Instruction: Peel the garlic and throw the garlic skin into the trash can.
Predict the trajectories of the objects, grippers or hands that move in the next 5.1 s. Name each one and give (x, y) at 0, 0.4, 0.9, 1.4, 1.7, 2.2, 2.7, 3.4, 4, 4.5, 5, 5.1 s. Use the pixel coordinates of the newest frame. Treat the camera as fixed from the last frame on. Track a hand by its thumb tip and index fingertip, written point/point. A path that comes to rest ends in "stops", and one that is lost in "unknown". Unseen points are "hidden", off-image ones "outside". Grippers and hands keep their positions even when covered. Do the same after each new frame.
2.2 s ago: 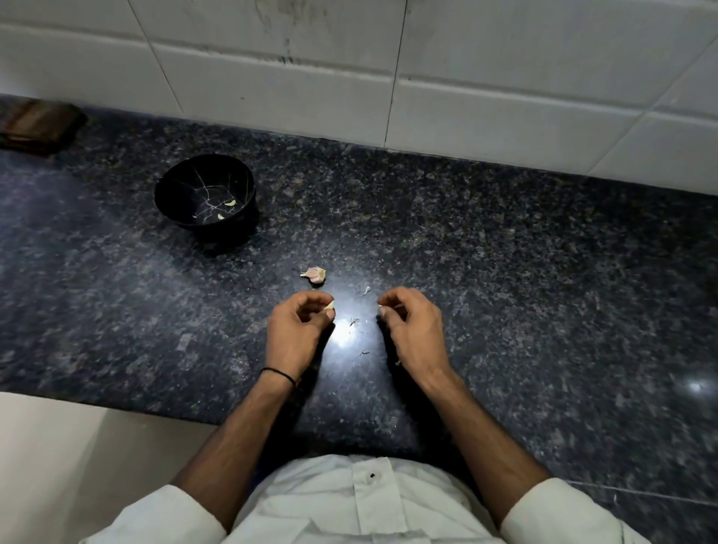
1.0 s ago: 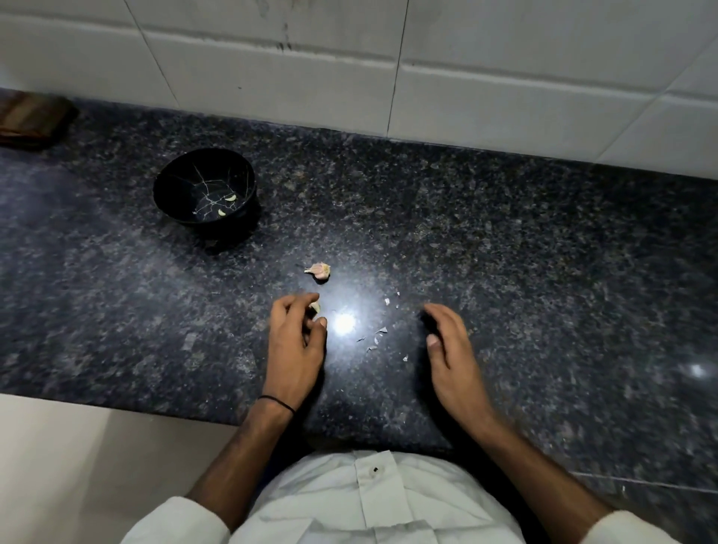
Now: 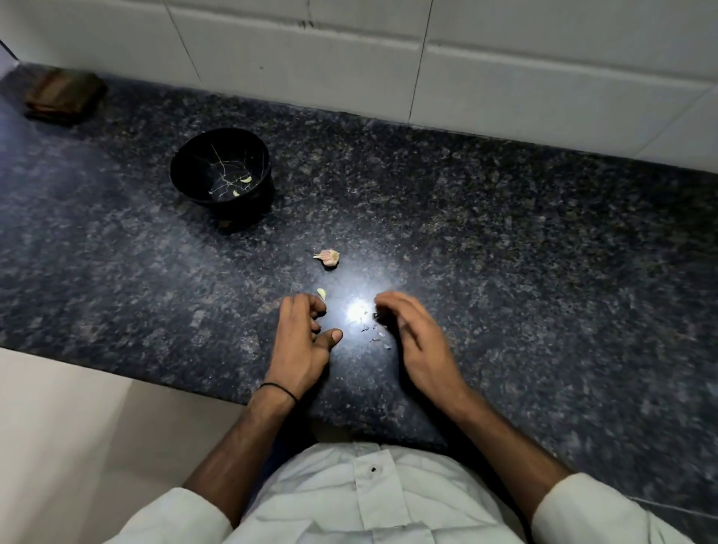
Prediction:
bunch of garlic skin scraps: (378, 331) hidden hidden hidden hidden hidden (315, 338) outside outside outside hidden hidden
left hand: (338, 332)/(324, 314) (339, 332)/(326, 313) (338, 331)/(324, 314) (338, 332)/(324, 313) (337, 332)/(323, 314) (337, 331)/(323, 313) (327, 321)/(335, 319) outside outside outside outside outside
right hand: (406, 321)/(380, 302) (374, 322)/(366, 283) (355, 323)/(347, 304) (382, 359)/(370, 349) (382, 356)/(369, 348) (377, 349)/(367, 344) (389, 348)/(395, 336) outside outside outside outside outside

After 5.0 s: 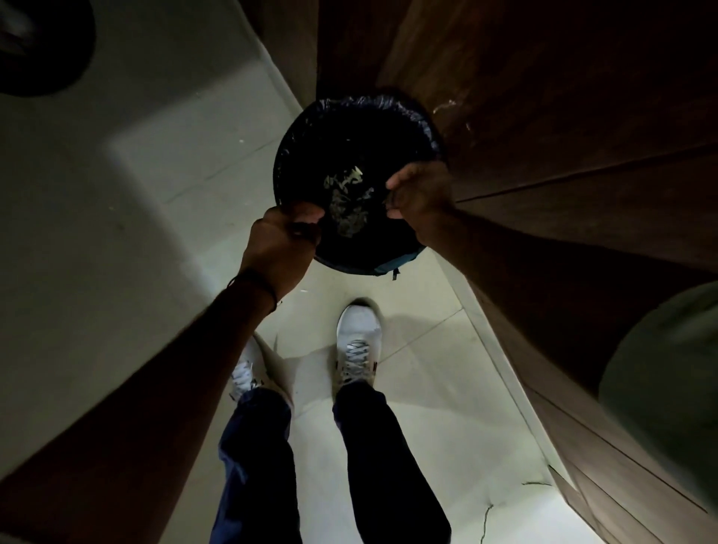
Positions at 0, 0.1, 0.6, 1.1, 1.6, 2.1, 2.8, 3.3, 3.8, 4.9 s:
left hand: (313, 229)/(326, 216) (310, 229)/(323, 214) (274, 253)/(283, 232) unknown
right hand: (398, 197)/(389, 192) (398, 194)/(391, 194) (388, 229)/(370, 205) unknown

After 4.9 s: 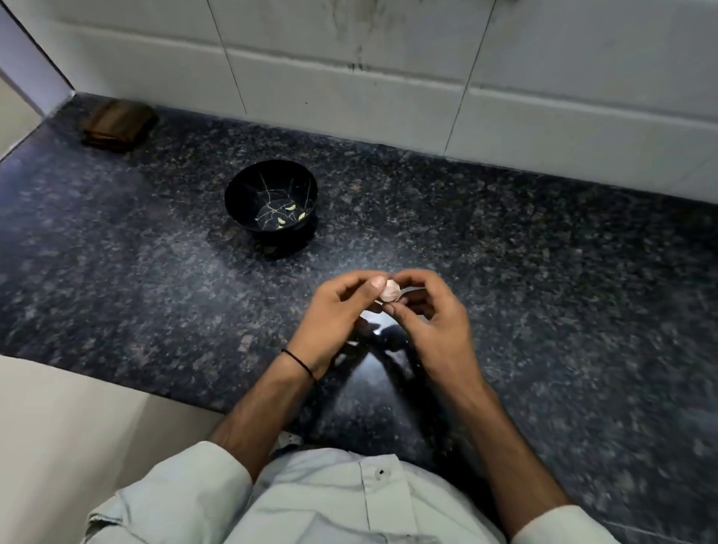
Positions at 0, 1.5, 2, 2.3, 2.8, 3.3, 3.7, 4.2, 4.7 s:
partial garlic bulb with stem: (389, 292) (372, 233) (386, 226) (386, 224) (393, 251) (380, 293) stops
small garlic clove: hidden hidden hidden hidden (412, 241) (423, 273) (434, 283) (452, 290) (451, 307)
left hand: (378, 280)/(390, 281) (352, 240)/(365, 217) (370, 235)/(386, 212) (372, 236)/(383, 212) (380, 252)/(395, 232) (376, 295)/(385, 284) (387, 293)/(388, 272) (445, 299)/(453, 281) (448, 308)/(460, 304)
right hand: (388, 306)/(393, 282) (383, 241)/(383, 218) (400, 238)/(393, 225) (405, 236)/(394, 225) (427, 234)/(410, 250) (427, 281)/(419, 274) (433, 290)/(435, 282) (454, 301)/(443, 298) (473, 312)/(462, 312)

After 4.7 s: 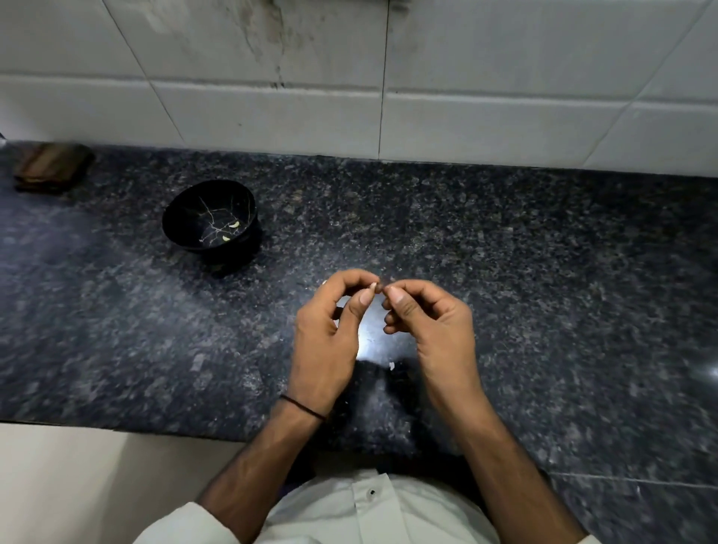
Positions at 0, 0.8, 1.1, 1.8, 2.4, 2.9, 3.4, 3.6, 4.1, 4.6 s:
small garlic clove: (372, 288) (391, 309) (397, 317) (385, 317) (384, 310) (393, 310) (397, 307) (396, 303) (389, 295) (380, 289)
left hand: (369, 290)/(380, 284) (383, 314)/(396, 302) (391, 320)/(399, 307) (374, 315)/(388, 310) (373, 304)/(383, 301) (382, 307)/(393, 304) (386, 307)/(397, 298) (389, 304)/(397, 299) (386, 299)/(392, 293) (379, 293)/(383, 278)
right hand: (395, 291)/(386, 293) (401, 307)/(393, 316) (407, 315)/(398, 323) (395, 316)/(389, 325) (395, 312)/(386, 315) (403, 310)/(396, 316) (405, 307)/(401, 316) (405, 303)/(401, 312) (404, 303)/(399, 311) (397, 296)/(397, 307)

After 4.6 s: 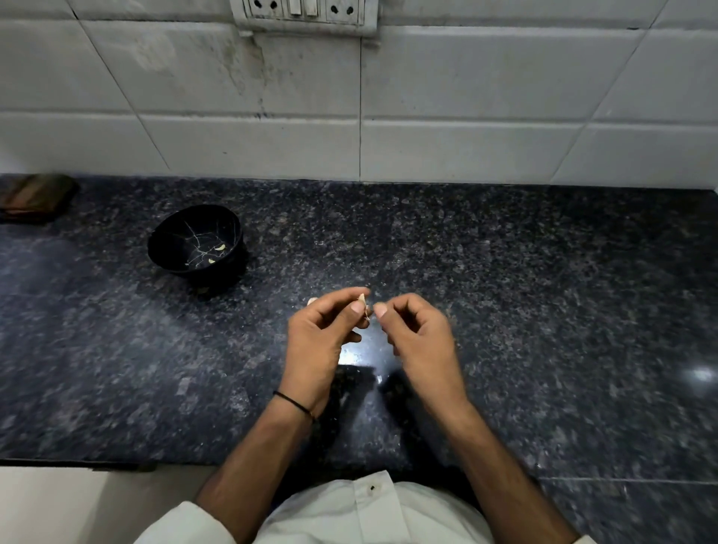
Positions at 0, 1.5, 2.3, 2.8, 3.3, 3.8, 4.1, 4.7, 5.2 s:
small garlic clove: (362, 302) (381, 314) (376, 322) (379, 326) (366, 333) (366, 333) (363, 334) (356, 334) (369, 331)
left hand: (361, 306)/(365, 291) (371, 313)/(378, 311) (367, 322)/(374, 327) (366, 324)/(372, 322) (360, 326)/(369, 328) (361, 330)/(370, 324) (360, 335)/(366, 325) (342, 331)/(358, 320) (352, 331)/(361, 322)
right hand: (379, 307)/(379, 318) (391, 307)/(385, 322) (392, 311)/(389, 324) (385, 328)/(379, 337) (370, 325)/(370, 340) (371, 330)/(367, 342) (370, 334)/(365, 342) (369, 330)/(363, 340) (368, 331)/(374, 336)

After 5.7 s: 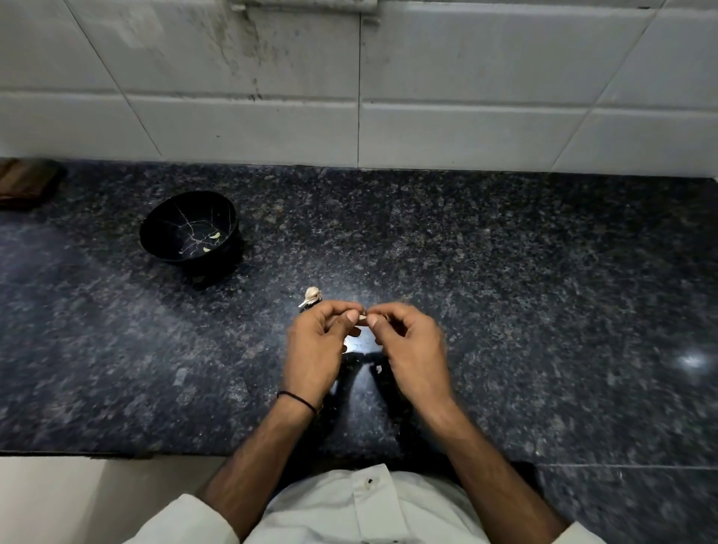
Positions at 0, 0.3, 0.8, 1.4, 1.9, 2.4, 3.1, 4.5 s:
small garlic clove: (363, 317) (366, 318) (365, 316) (365, 318) (359, 322) (360, 319) (348, 320) (268, 323)
left hand: (352, 311)/(361, 309) (356, 311)/(365, 315) (358, 321)/(362, 315) (355, 316)/(364, 324) (354, 325)/(361, 324) (360, 325)/(362, 321) (352, 325)/(352, 325) (256, 320)/(270, 314)
right hand: (373, 315)/(366, 311) (374, 316)/(371, 319) (373, 316)/(367, 323) (375, 311)/(369, 326) (368, 315)/(363, 327) (370, 318)/(361, 325) (362, 324)/(355, 326) (335, 328)/(326, 328)

